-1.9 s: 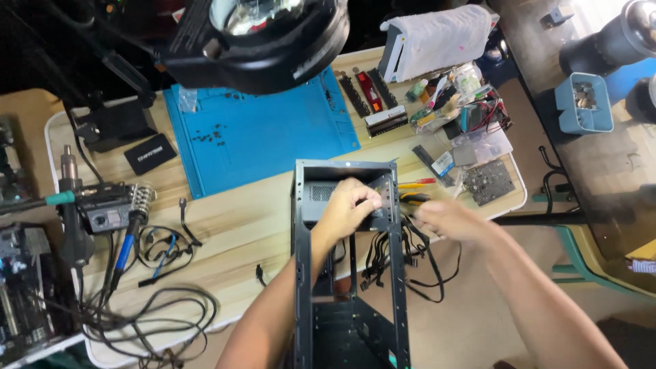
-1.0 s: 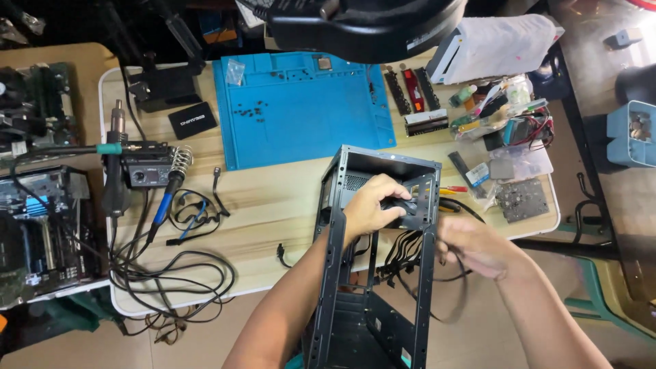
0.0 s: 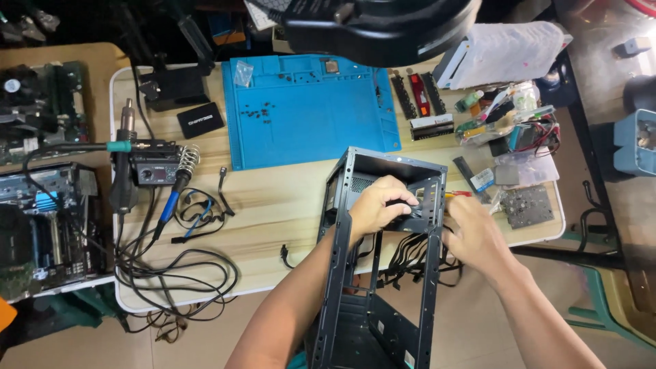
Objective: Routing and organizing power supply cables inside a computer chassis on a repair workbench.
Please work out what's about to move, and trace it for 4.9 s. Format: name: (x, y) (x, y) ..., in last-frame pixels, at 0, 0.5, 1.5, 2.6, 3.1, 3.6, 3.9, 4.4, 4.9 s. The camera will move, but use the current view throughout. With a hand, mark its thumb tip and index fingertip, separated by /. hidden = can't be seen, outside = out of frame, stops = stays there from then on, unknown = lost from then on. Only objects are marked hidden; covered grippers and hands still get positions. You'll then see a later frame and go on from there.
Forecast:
bundle of black power supply cables: (416, 246) (418, 247) (423, 247) (417, 243) (423, 244) (420, 248) (421, 247) (433, 247) (445, 250)
left hand: (412, 209)/(413, 202) (412, 209)/(413, 199) (402, 208)/(413, 186) (404, 199)/(408, 204) stops
right hand: (439, 231)/(445, 219) (438, 226)/(439, 219) (431, 223)/(426, 208) (447, 231)/(444, 222) (461, 224)/(457, 221) (432, 222)/(433, 223) (433, 222)/(448, 224) (459, 222)/(467, 222) (464, 277)/(459, 277)

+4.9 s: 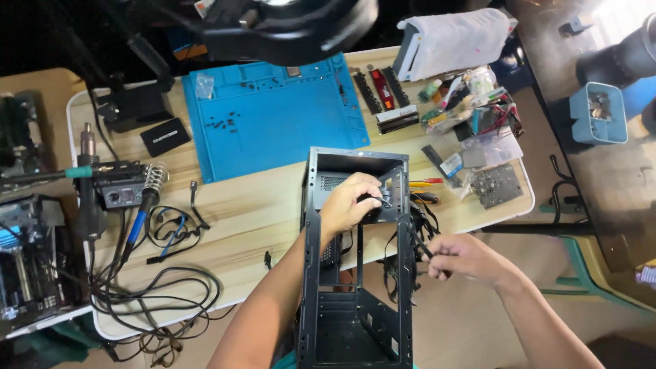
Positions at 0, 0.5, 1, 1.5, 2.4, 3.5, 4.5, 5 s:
bundle of black power supply cables: (412, 238) (420, 234) (408, 238) (399, 238) (393, 238) (398, 242) stops
left hand: (379, 202)/(377, 198) (380, 205)/(378, 201) (382, 203)/(379, 198) (383, 205)/(381, 195) (383, 209)/(383, 180) (386, 212)/(386, 190) stops
right hand: (433, 262)/(429, 263) (449, 231)/(453, 224) (423, 219)/(417, 228) (429, 219)/(435, 224) (423, 218)/(413, 210) (413, 221)/(409, 199) (409, 211)/(399, 208) (422, 219)/(410, 196)

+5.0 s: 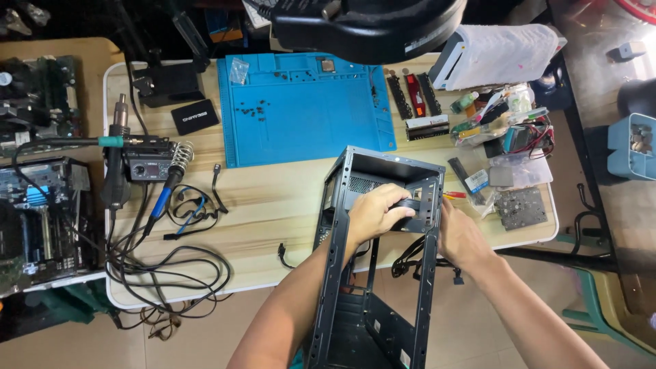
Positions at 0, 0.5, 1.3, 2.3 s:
single black cable with connector: (284, 257) (284, 257) (291, 272) (299, 241)
left hand: (411, 211)/(410, 199) (373, 233)/(366, 207) (286, 276)/(290, 277) (296, 258)/(299, 254)
right hand: (442, 228)/(432, 204) (439, 227)/(435, 209) (432, 224)/(431, 204) (454, 245)/(451, 242)

